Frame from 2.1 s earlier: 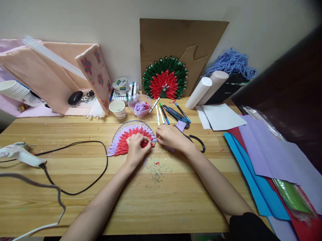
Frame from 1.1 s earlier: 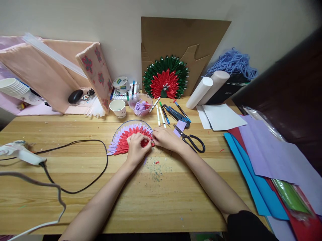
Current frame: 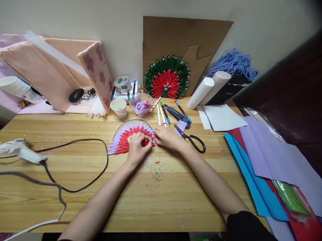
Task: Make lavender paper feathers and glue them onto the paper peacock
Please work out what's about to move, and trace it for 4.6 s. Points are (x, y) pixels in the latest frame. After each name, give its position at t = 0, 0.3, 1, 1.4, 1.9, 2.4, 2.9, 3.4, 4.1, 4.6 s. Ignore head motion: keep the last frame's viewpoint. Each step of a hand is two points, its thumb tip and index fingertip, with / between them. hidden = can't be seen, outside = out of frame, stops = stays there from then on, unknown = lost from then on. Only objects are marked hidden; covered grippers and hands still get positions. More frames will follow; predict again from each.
black scissors: (191, 139) (191, 139) (191, 139) (191, 139) (191, 139) (191, 139) (186, 147) (188, 140) (227, 134) (220, 135)
folded lavender paper strip: (181, 127) (181, 127) (181, 127) (181, 127) (181, 127) (181, 127) (181, 127) (179, 131) (182, 143) (192, 137)
left hand: (152, 141)/(151, 141) (152, 141)/(151, 142) (130, 141)/(132, 142) (109, 136)/(114, 136) (108, 136)/(113, 136) (109, 139)/(114, 136) (141, 145)/(142, 142) (175, 138)/(173, 133) (181, 145)/(175, 146) (186, 141)/(189, 138)
right hand: (156, 137)/(157, 137) (159, 134)/(159, 135) (155, 140)/(156, 141) (157, 138)/(157, 139) (155, 138)/(155, 140) (154, 140)/(155, 141) (178, 134)/(177, 134) (189, 145)/(190, 140) (202, 134)/(203, 135) (198, 135)/(201, 136)

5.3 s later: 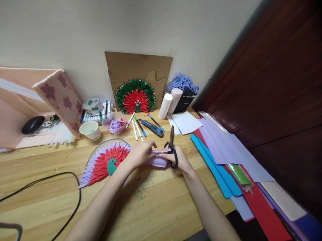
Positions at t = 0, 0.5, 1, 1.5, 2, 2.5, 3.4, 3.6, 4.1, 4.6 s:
black scissors: (172, 148) (176, 146) (167, 149) (153, 162) (154, 161) (153, 162) (149, 165) (148, 167) stops
folded lavender paper strip: (158, 159) (151, 141) (136, 128) (135, 128) (136, 129) (136, 128) (143, 131) (143, 132) (146, 133) (146, 134)
left hand: (156, 153)/(156, 148) (162, 143)/(161, 144) (145, 130)/(143, 133) (144, 131)/(142, 136) (146, 131)/(144, 139) (144, 130)/(143, 135) (145, 134)/(140, 140) (144, 134)/(138, 141) (146, 134)/(141, 141) (143, 134)/(135, 141)
right hand: (160, 156)/(166, 152) (163, 146)/(167, 148) (174, 142)/(160, 154) (161, 161)/(147, 169) (166, 160)/(147, 168) (160, 165)/(150, 169) (155, 169)/(149, 171) (155, 170)/(148, 174) (159, 168)/(149, 174) (156, 171)/(149, 175)

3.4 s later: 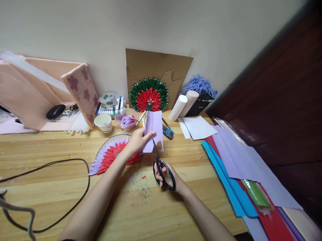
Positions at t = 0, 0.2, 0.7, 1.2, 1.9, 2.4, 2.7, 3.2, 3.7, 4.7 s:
black scissors: (160, 165) (158, 166) (159, 165) (157, 167) (154, 171) (162, 164) (168, 160) (168, 161) stops
folded lavender paper strip: (154, 130) (154, 131) (157, 132) (156, 133) (156, 144) (157, 142) (166, 135) (167, 141) (169, 144) (163, 146)
left hand: (156, 132)/(150, 138) (155, 133)/(148, 139) (157, 133)/(151, 140) (154, 133)/(145, 138) (156, 142)/(149, 144) (144, 122)/(144, 127) (161, 134)/(156, 142) (157, 131)/(155, 135) (157, 132)/(154, 137) (158, 135)/(154, 139)
right hand: (164, 169)/(156, 171) (164, 171)/(155, 173) (168, 169)/(155, 173) (164, 172)/(155, 175) (163, 175)/(156, 181) (170, 167)/(160, 172) (172, 164)/(161, 167) (176, 166)/(159, 169) (174, 167)/(161, 169) (172, 169)/(160, 170)

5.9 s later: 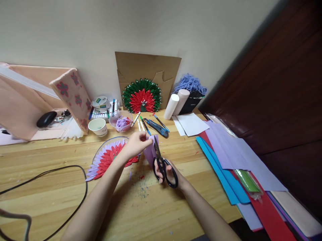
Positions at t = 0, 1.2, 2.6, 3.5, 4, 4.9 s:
black scissors: (161, 163) (181, 146) (177, 152) stops
folded lavender paper strip: (151, 150) (140, 142) stops
small lavender paper feather: (151, 139) (144, 125) (137, 162) (119, 142) (119, 139) (119, 139)
left hand: (153, 140)/(151, 143) (145, 126)/(143, 128) (137, 165)/(143, 163) (118, 143)/(120, 141) (118, 141)/(121, 139) unknown
right hand: (170, 168)/(156, 170) (180, 141)/(175, 149) (155, 145)/(154, 143) (121, 142)/(120, 140) (121, 139)/(120, 139) (124, 139)/(123, 139)

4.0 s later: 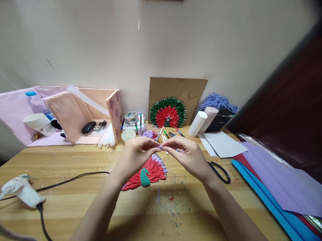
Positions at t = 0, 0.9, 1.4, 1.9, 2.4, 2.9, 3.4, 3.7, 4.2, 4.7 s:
small lavender paper feather: (161, 147) (161, 147) (155, 152) (158, 150) (162, 147) (164, 144) (165, 147) (166, 149) stops
right hand: (164, 147)/(162, 147) (166, 148)/(164, 148) (161, 151)/(159, 152) (165, 150)/(163, 149) (165, 149)/(163, 147) (166, 149)/(166, 146) (169, 149)/(166, 149) (169, 151)/(168, 152) (171, 149)/(170, 149) (171, 152)/(165, 153)

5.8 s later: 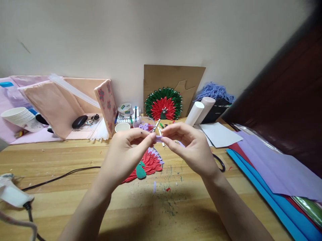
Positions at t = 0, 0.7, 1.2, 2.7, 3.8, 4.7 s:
left hand: (157, 136)/(159, 141) (159, 144)/(168, 138) (161, 144)/(164, 145) (157, 140)/(159, 145) (151, 140)/(154, 148) (157, 142)/(161, 139)
right hand: (163, 139)/(163, 133) (167, 142)/(164, 139) (169, 142)/(167, 144) (165, 140)/(159, 139) (163, 140)/(161, 142) (164, 137)/(160, 134)

